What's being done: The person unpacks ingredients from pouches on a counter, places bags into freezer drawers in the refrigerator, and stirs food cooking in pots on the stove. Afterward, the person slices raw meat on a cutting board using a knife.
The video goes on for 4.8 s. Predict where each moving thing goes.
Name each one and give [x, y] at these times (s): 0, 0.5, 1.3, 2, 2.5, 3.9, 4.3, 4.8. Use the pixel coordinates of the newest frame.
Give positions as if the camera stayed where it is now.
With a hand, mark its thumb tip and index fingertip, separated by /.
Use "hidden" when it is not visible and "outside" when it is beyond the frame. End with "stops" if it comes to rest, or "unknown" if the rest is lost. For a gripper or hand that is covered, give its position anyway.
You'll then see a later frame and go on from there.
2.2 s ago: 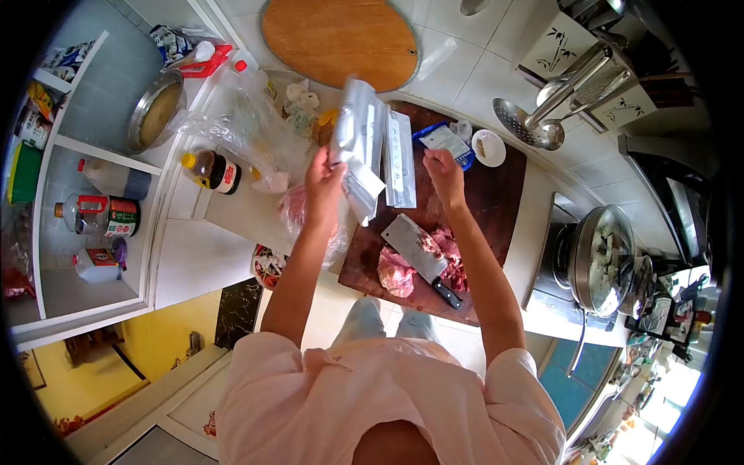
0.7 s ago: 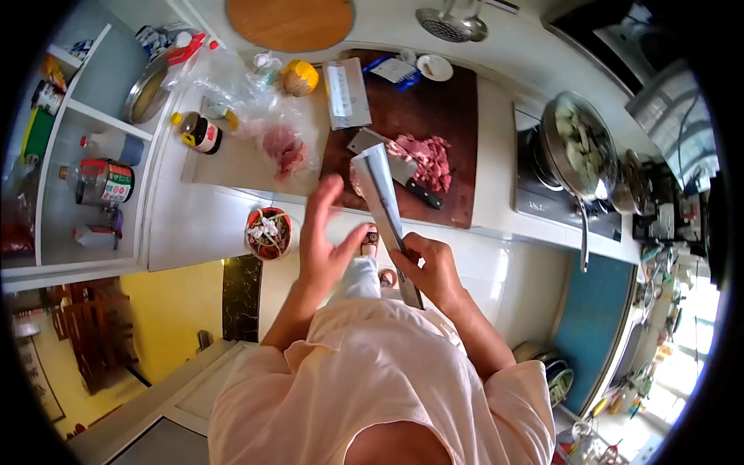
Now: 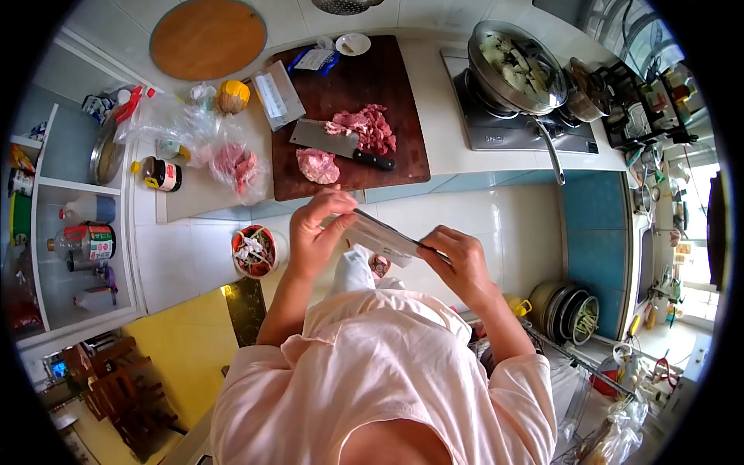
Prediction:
silver foil zip pouch: [384, 238] [390, 251] [343, 249] [240, 259] [246, 217] [280, 238] [257, 250] [231, 246]
large chunk of raw red pork: [237, 166] [237, 166] [237, 166] [237, 166] [233, 161] [219, 158] stops
left hand: [355, 217]/[352, 212] [374, 245]/[368, 237] [343, 263]/[345, 262] [224, 279]/[220, 275] [238, 214]/[240, 214] [270, 257]/[267, 255] [252, 257]/[251, 256] [228, 255]/[226, 252]
right hand: [422, 251]/[426, 248] [437, 275]/[441, 275] [340, 252]/[346, 256] [239, 203]/[238, 196] [250, 173]/[246, 161] [295, 256]/[295, 261] [254, 258]/[254, 254] [216, 161]/[213, 157]

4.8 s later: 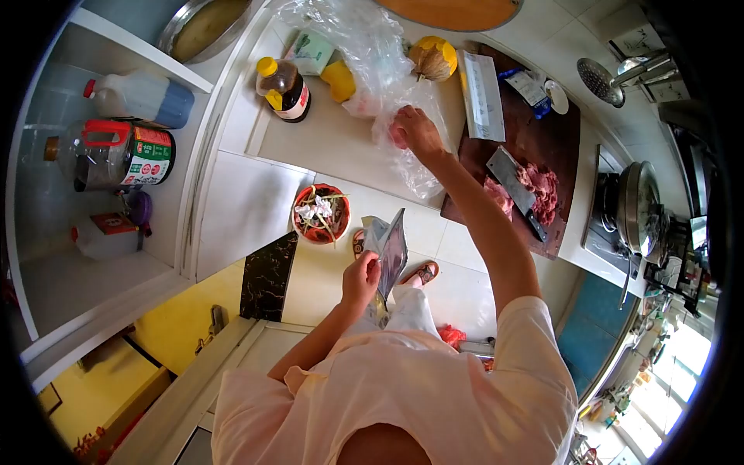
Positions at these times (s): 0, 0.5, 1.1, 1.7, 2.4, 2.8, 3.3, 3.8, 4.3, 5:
silver foil zip pouch: [387, 256] [407, 218] [386, 208] [377, 209] [377, 209] [379, 222] [385, 250] [442, 258] [514, 115] [492, 127]
large chunk of raw red pork: [399, 130] [397, 133] [401, 134] [411, 163] [501, 149] [410, 249] [399, 267] [480, 277] hidden hidden
small clear plastic bag: [410, 145] [414, 145] [411, 161] [423, 164] [420, 160] stops
left hand: [379, 264]/[376, 260] [388, 201]/[394, 162] [365, 170]/[364, 145] [370, 169]/[367, 140] [365, 179]/[365, 143] [378, 226]/[379, 218] [398, 263]/[397, 258] [477, 252]/[478, 244] [531, 113]/[528, 111] [310, 20]/[298, 17]
right hand: [399, 131]/[394, 122] [395, 152]/[399, 141] [401, 146]/[404, 126] [409, 178]/[416, 148] [523, 143]/[505, 129] [425, 237]/[406, 230] [385, 267]/[387, 262] [536, 286]/[537, 273] [507, 247]/[504, 237] [348, 36]/[343, 33]

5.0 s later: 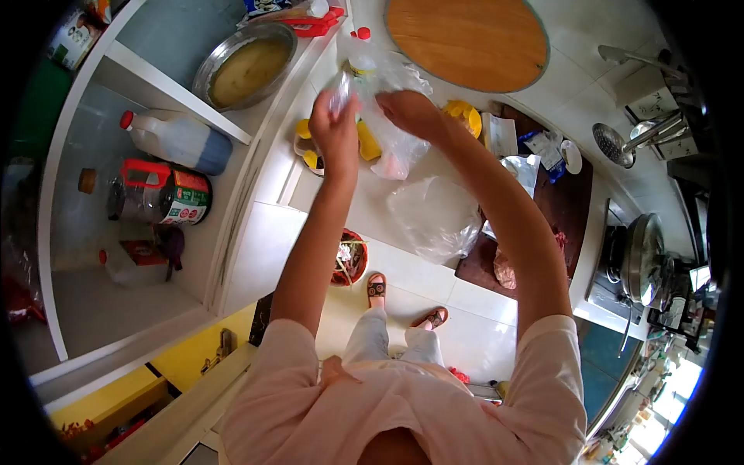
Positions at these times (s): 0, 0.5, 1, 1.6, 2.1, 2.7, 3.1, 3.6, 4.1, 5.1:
small clear plastic bag: [432, 216] [432, 216] [432, 216] [432, 216] [432, 216] [410, 220] hidden hidden hidden hidden
large clear plastic bag: [386, 116] [418, 183] [421, 246] [420, 304] [381, 279] [397, 253] [373, 335] [357, 286] [346, 254] [337, 255]
pale block of fatty pork: [391, 166] [402, 186] [373, 201] [393, 256] [432, 355] [412, 285] [400, 344] [351, 287] [365, 271] [380, 300]
left hand: [355, 98]/[343, 91] [421, 282]/[422, 266] [344, 209]/[355, 205] [370, 265]/[364, 267] [315, 210]/[321, 212] [408, 261]/[397, 244] [357, 323]/[356, 326] [343, 281]/[353, 277] [336, 244]/[336, 240] [348, 259]/[348, 247]
right hand: [387, 109]/[381, 105] [397, 176]/[398, 171] [355, 211]/[352, 189] [373, 268]/[395, 238] [435, 369]/[436, 330] [415, 288]/[410, 269] [402, 354]/[388, 329] [353, 282]/[346, 277] [368, 268]/[363, 264] [384, 297]/[377, 293]

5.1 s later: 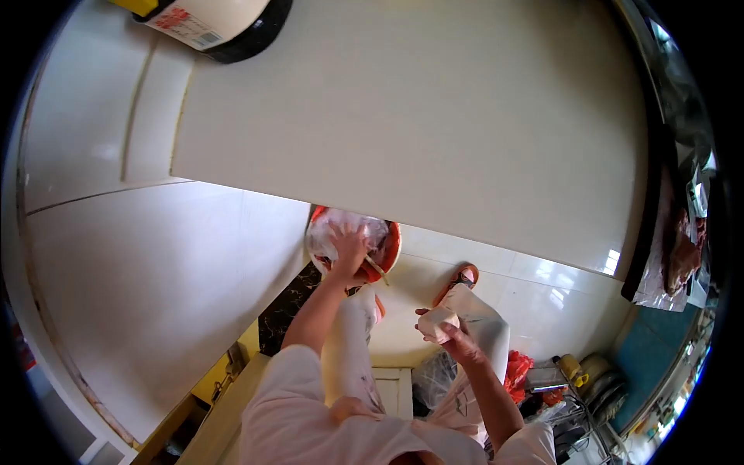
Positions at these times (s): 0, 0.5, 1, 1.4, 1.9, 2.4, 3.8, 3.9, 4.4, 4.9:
large clear plastic bag: [346, 237] [355, 255] [352, 243] [360, 250] [357, 253] [359, 251] [404, 271] stops
pale block of fatty pork: [438, 324] [557, 418] [590, 391] [491, 349] [476, 357] [489, 357] hidden hidden hidden hidden
left hand: [367, 239]/[364, 220] [363, 275]/[355, 250] [352, 245]/[347, 236] [351, 215]/[346, 211] [346, 209]/[343, 203] [352, 259]/[341, 234] unknown
right hand: [448, 325]/[430, 309] [569, 438]/[551, 383] [604, 408]/[578, 366] [502, 359]/[484, 330] [487, 363]/[468, 339] [500, 363]/[481, 338] unknown

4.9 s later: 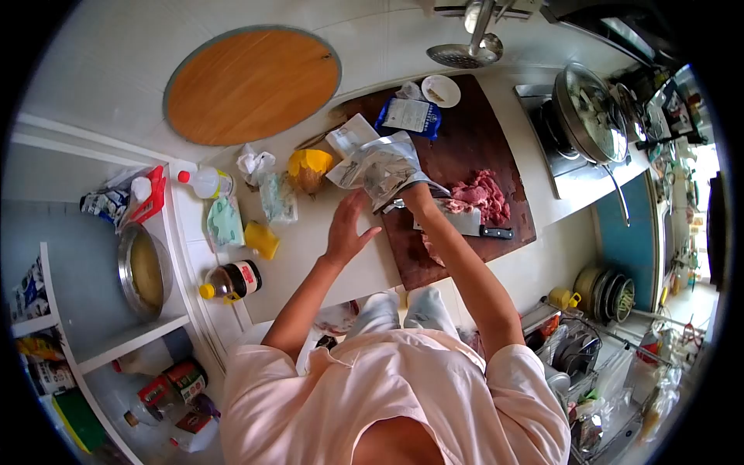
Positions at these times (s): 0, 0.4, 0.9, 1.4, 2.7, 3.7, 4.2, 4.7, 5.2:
silver foil zip pouch: [384, 166] [380, 162] [379, 226] [351, 280] [328, 315] outside outside [196, 452] [131, 407]
left hand: [379, 224]/[367, 194] [373, 178]/[379, 168] [367, 208]/[361, 208] [316, 311]/[312, 309] [320, 354]/[337, 311] outside outside outside [137, 425]/[135, 416]
right hand: [390, 178]/[388, 161] [401, 150]/[393, 151] [382, 218]/[373, 197] [407, 262]/[400, 252] [360, 391]/[375, 378] outside outside [196, 459]/[199, 456] [135, 430]/[131, 423]

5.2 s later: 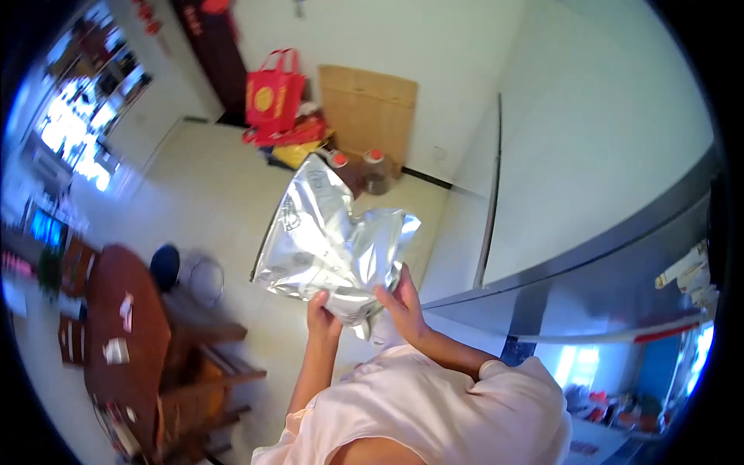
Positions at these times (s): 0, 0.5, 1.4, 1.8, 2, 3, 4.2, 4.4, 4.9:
silver foil zip pouch: [331, 246] [319, 156] [322, 190] [339, 196] [333, 194] [322, 184] [359, 203] [419, 183] [555, 189]
right refrigerator door: [604, 139] [602, 275] [253, 452] outside [302, 464] stops
left refrigerator door: [514, 70] [514, 70] [514, 70] [514, 70] [514, 70] [472, 90] [361, 25] stops
clear refrigerator drawer: hidden hidden [507, 301] [507, 301] [507, 301] [507, 301] [507, 301] [509, 318] [444, 298]
left hand: [319, 290]/[324, 270] [277, 190]/[298, 175] [277, 182]/[303, 189] [295, 188]/[315, 192] [288, 188]/[306, 194] [266, 181]/[291, 175] [310, 183]/[337, 176] [346, 174]/[377, 159] [497, 175]/[534, 176]
right hand: [381, 281]/[384, 257] [483, 239]/[485, 236] [311, 388]/[322, 387] [309, 443]/[321, 440] [323, 349]/[322, 345] [449, 229]/[443, 225] [447, 277]/[451, 276] [505, 302]/[510, 299] [430, 309]/[424, 307]

